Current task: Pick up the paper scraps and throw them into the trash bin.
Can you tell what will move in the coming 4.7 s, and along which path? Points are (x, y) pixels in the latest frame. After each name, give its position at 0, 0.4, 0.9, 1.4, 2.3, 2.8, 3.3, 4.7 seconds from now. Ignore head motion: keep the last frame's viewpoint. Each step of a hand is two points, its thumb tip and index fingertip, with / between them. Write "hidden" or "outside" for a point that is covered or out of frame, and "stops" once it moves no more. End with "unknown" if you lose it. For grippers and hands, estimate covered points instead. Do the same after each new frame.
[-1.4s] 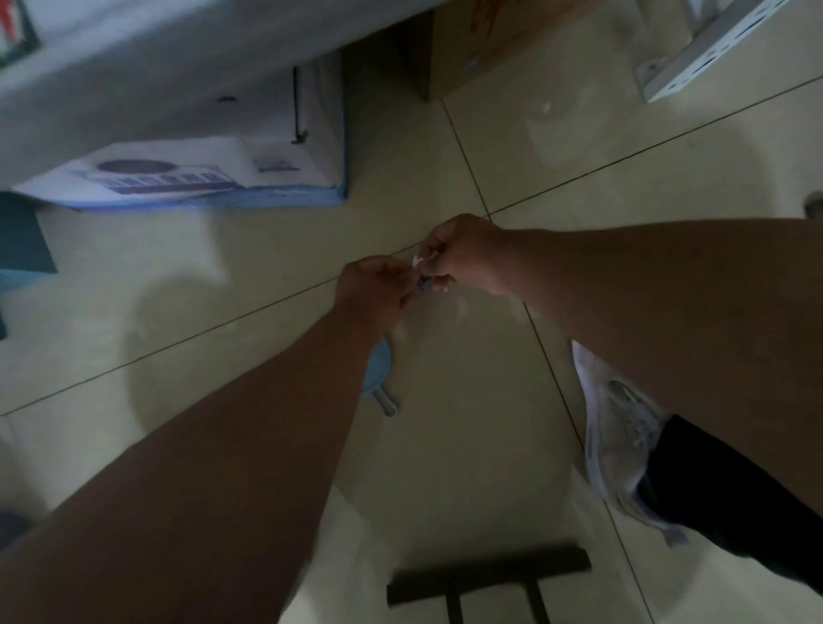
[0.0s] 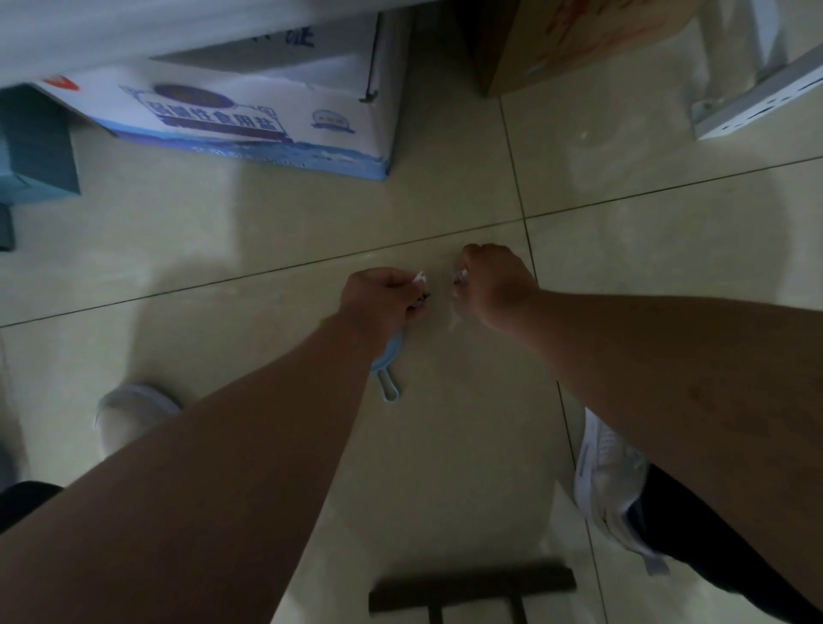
small paper scraps: (422, 286) (422, 285) (420, 257) (273, 213) hidden hidden hidden hidden
left hand: (424, 282)/(422, 288) (426, 283)/(423, 288) (419, 263)/(416, 264) (282, 220)/(293, 213) unknown
right hand: (457, 283)/(469, 270) (464, 270)/(457, 261) (425, 267)/(424, 258) (290, 238)/(285, 230) unknown

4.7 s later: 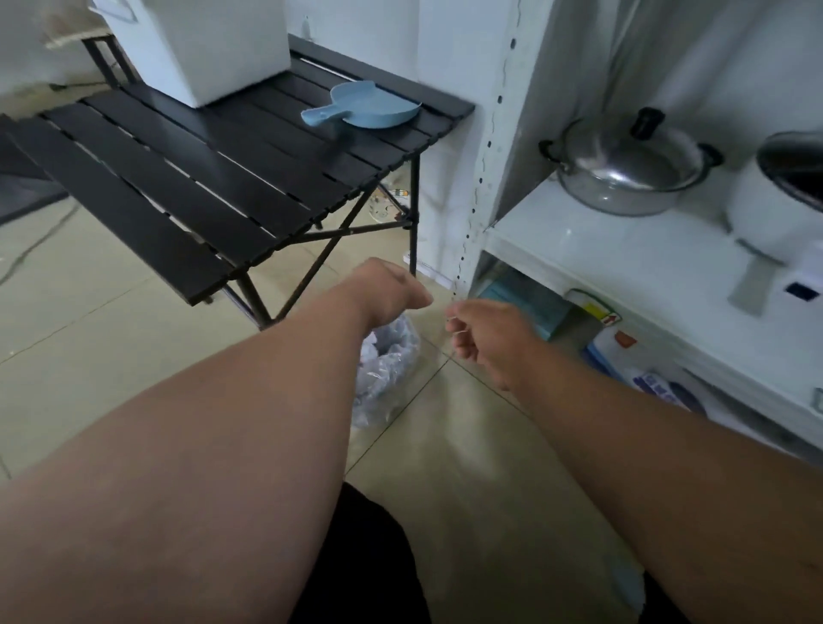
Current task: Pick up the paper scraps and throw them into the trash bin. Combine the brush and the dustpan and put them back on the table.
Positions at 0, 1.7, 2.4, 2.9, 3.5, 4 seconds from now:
blue hand brush with yellow bristles: hidden (638, 556) (579, 346) (386, 149) (330, 25) (359, 76)
left hand: (426, 302)/(421, 300) (635, 538)/(622, 529) (561, 327)/(547, 322) (387, 202)/(386, 186) (308, 72)/(295, 51) (336, 133)/(331, 111)
right hand: (451, 317)/(445, 325) (667, 557)/(664, 562) (599, 350)/(597, 338) (420, 163)/(419, 147) (354, 62)/(360, 57) (383, 92)/(387, 94)

